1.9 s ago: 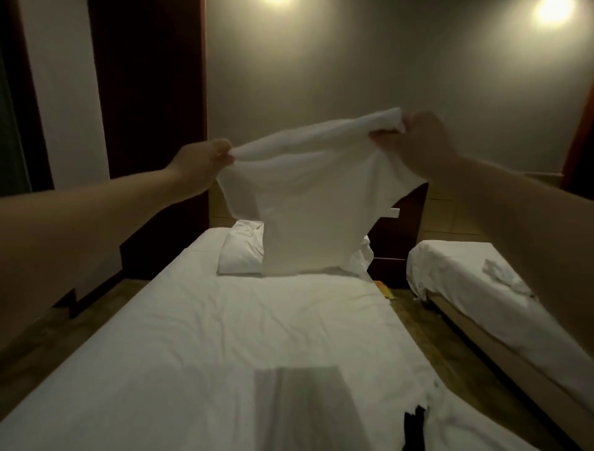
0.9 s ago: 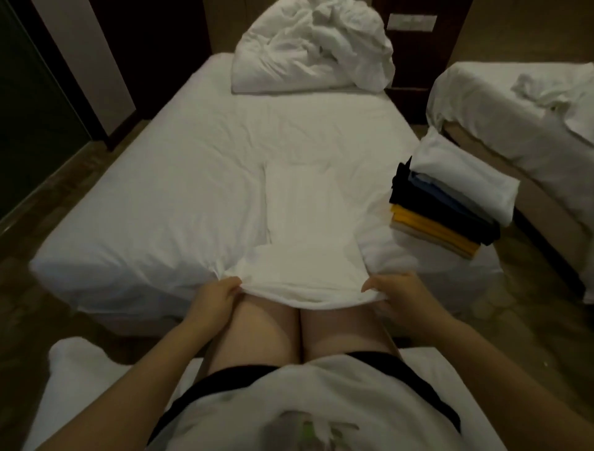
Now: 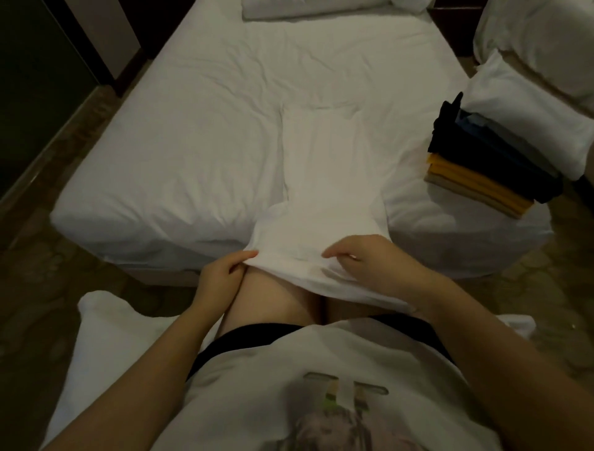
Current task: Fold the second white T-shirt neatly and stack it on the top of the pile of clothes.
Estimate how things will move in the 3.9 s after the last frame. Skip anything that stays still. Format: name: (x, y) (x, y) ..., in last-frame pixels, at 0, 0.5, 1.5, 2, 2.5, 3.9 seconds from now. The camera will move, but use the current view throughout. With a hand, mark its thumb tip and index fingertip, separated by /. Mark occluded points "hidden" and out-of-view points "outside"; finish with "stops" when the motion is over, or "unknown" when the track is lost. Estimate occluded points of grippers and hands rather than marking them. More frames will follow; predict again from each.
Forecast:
white T-shirt: (327, 205) (344, 206) (339, 202) (337, 190) (342, 148) (330, 165)
left hand: (241, 262)/(254, 250) (314, 223)/(333, 207) (313, 270)/(312, 268) (305, 239)/(295, 246) (309, 143)/(305, 160) (301, 117)/(300, 128)
right hand: (338, 252)/(320, 250) (303, 283)/(295, 278) (372, 303)/(367, 275) (391, 250)/(404, 267) (365, 135)/(380, 138) (354, 109)/(354, 122)

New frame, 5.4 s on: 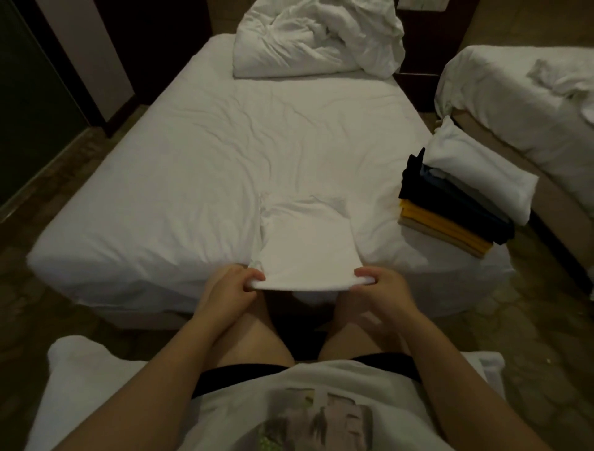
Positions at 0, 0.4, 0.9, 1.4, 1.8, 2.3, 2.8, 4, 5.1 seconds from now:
white T-shirt: (306, 246) (305, 243) (308, 223) (302, 229) (302, 226) (337, 202) (520, 135) (475, 168) (448, 173)
left hand: (257, 293)/(265, 282) (249, 280)/(253, 277) (257, 210)/(258, 212) (265, 199)/(263, 204) (264, 195)/(257, 200) (298, 179)/(287, 181) (474, 89)/(462, 101) (484, 146)/(476, 143) (450, 155)/(437, 153)
right hand: (351, 288)/(352, 274) (349, 283)/(344, 277) (354, 212)/(352, 215) (335, 201)/(338, 210) (336, 199)/(347, 205) (374, 186)/(381, 178) (581, 133)/outside (487, 146)/(498, 131) (450, 164)/(454, 164)

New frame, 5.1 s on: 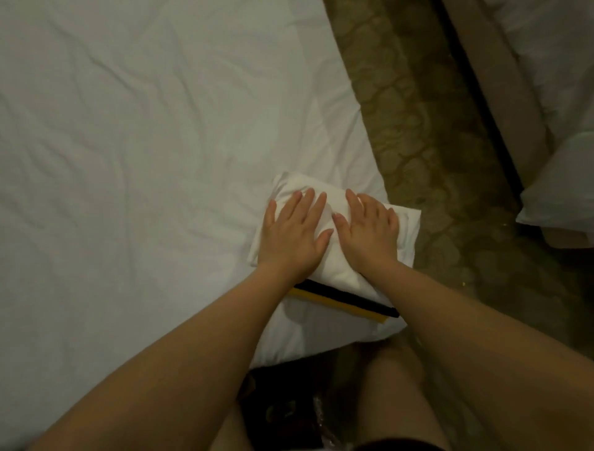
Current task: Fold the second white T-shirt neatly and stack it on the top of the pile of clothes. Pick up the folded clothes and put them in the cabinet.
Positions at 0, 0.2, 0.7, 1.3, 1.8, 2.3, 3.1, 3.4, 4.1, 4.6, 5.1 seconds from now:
white T-shirt: (334, 237) (334, 237) (343, 239) (339, 254) (287, 314) (286, 380) outside hidden hidden hidden hidden
pile of folded clothes: (342, 298) (342, 298) (366, 302) (340, 243) (304, 278) (304, 309) outside outside hidden hidden hidden
left hand: (330, 227)/(319, 195) (319, 233)/(308, 207) (328, 230)/(316, 212) (372, 184)/(317, 227) (330, 246)/(270, 299) (317, 317)/(258, 373) outside unknown
right hand: (340, 212)/(352, 189) (336, 221)/(344, 195) (343, 216)/(337, 189) (360, 208)/(335, 213) (330, 252)/(315, 261) (347, 295)/(315, 302) outside unknown

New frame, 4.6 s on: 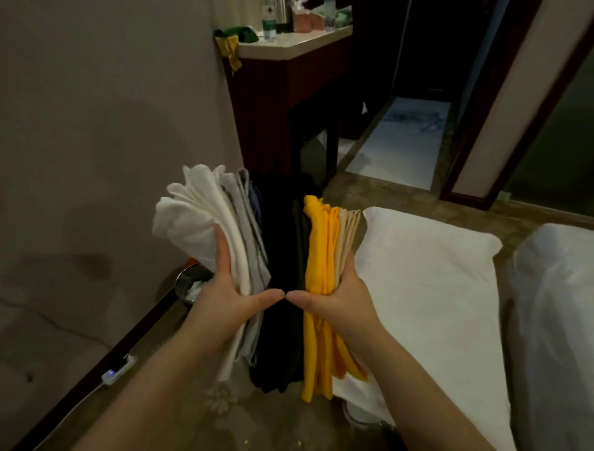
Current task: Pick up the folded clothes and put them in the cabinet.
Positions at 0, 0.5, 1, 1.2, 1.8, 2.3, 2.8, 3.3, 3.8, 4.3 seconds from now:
white T-shirt: (202, 237) (214, 143) (268, 109) (295, 100) (345, 58) (381, 41) (399, 34) (409, 27) (403, 22) (385, 24)
pile of folded clothes: (283, 279) (265, 171) (296, 131) (320, 119) (366, 71) (398, 51) (414, 42) (423, 34) (416, 28) (396, 28)
left hand: (284, 285)/(215, 217) (263, 171)/(220, 129) (294, 132)/(276, 102) (318, 120)/(301, 92) (366, 71)/(349, 51) (397, 51)/(385, 36) (416, 40)/(402, 30) (423, 33)/(411, 24) (418, 25)/(404, 19) (397, 26)/(384, 23)
right hand: (288, 289)/(333, 232) (263, 171)/(294, 147) (294, 131)/(323, 122) (319, 120)/(345, 112) (366, 72)/(383, 62) (396, 54)/(412, 44) (413, 45)/(422, 38) (423, 34)/(431, 31) (416, 28)/(419, 28) (397, 27)/(398, 23)

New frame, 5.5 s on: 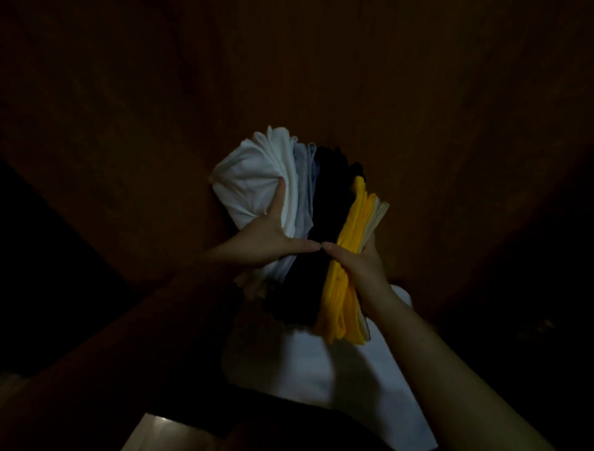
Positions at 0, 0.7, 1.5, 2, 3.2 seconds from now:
white T-shirt: (255, 191) (255, 240) (260, 257) (262, 263) (262, 269)
pile of folded clothes: (317, 237) (289, 277) (287, 296) (286, 305) (291, 299)
left hand: (324, 244)/(280, 176) (300, 287)/(281, 231) (265, 272)/(264, 248) (272, 279)/(270, 259) (276, 239)/(269, 216)
right hand: (321, 246)/(344, 215) (288, 277)/(286, 273) (297, 285)/(286, 283) (299, 291)/(286, 288) (307, 256)/(322, 242)

